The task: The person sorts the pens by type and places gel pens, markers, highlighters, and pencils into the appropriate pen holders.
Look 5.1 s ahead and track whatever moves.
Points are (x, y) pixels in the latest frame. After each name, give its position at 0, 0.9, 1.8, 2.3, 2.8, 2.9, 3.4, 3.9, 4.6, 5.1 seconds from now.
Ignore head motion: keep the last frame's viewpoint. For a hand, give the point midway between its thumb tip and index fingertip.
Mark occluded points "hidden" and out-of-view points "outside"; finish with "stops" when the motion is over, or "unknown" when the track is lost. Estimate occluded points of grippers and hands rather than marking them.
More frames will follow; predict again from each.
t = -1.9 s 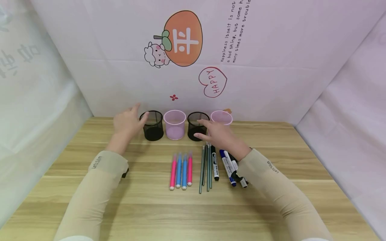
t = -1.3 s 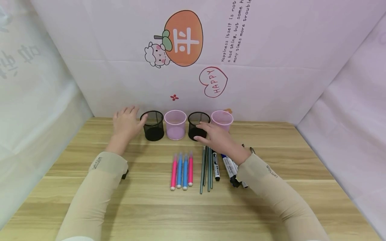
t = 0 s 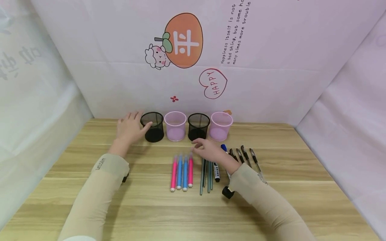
pink highlighter: (191, 170) (191, 170) (191, 170) (191, 166) (191, 162) (191, 162) (192, 162) (193, 161) (190, 152) (184, 136)
right hand: (195, 146) (194, 152) (192, 154) (191, 151) (191, 149) (191, 149) (191, 151) (193, 149) (192, 138) (188, 123)

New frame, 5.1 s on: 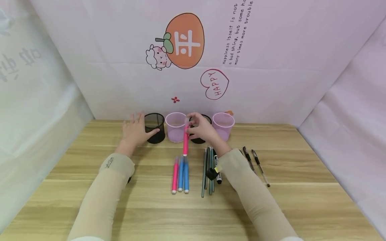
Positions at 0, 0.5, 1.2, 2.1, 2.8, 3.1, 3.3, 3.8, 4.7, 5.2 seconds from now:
pink highlighter: (186, 137) (179, 125) (173, 116) (165, 119) (156, 125) stops
right hand: (190, 124) (188, 112) (185, 107) (176, 112) (174, 118) (174, 118) (175, 120) (178, 127) (186, 146) (190, 153)

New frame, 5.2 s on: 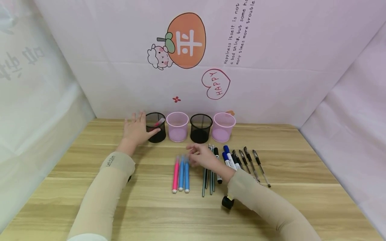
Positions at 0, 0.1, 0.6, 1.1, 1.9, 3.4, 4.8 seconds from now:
blue highlighter: (187, 175) (187, 175) (187, 175) (187, 173) (188, 171) (189, 153) (177, 119)
right hand: (191, 152) (191, 154) (189, 159) (187, 160) (187, 159) (191, 140) (190, 110)

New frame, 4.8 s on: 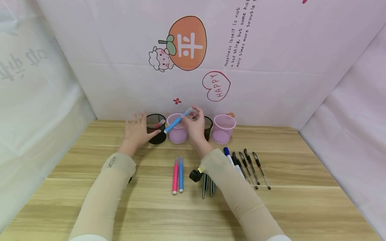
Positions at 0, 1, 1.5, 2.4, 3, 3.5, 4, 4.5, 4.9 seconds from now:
blue highlighter: (178, 120) (163, 122) (158, 125) stops
right hand: (191, 111) (174, 115) (173, 120) (180, 125) (189, 138) (192, 146) (189, 155) (186, 157) (182, 160)

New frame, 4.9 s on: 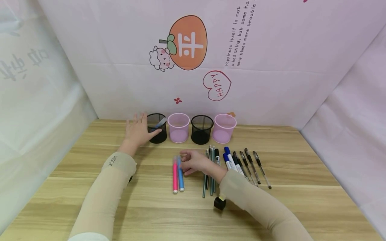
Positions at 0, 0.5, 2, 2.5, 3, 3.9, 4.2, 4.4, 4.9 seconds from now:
blue highlighter: (180, 174) (180, 174) (182, 170) (184, 169) (185, 160) (183, 141) (178, 131) (177, 124) (173, 116)
right hand: (183, 160) (182, 162) (183, 159) (184, 158) (187, 149) (186, 129) (186, 120) (187, 115) (188, 109)

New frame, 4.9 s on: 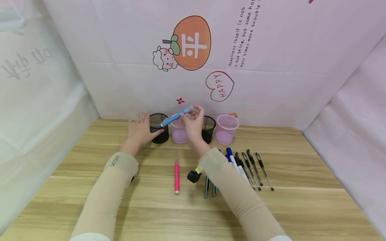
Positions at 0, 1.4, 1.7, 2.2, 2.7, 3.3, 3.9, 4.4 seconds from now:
blue highlighter: (176, 116) (161, 125) stops
right hand: (191, 110) (173, 120) (175, 122) (178, 130) (183, 137) (186, 148) (183, 156) (178, 160)

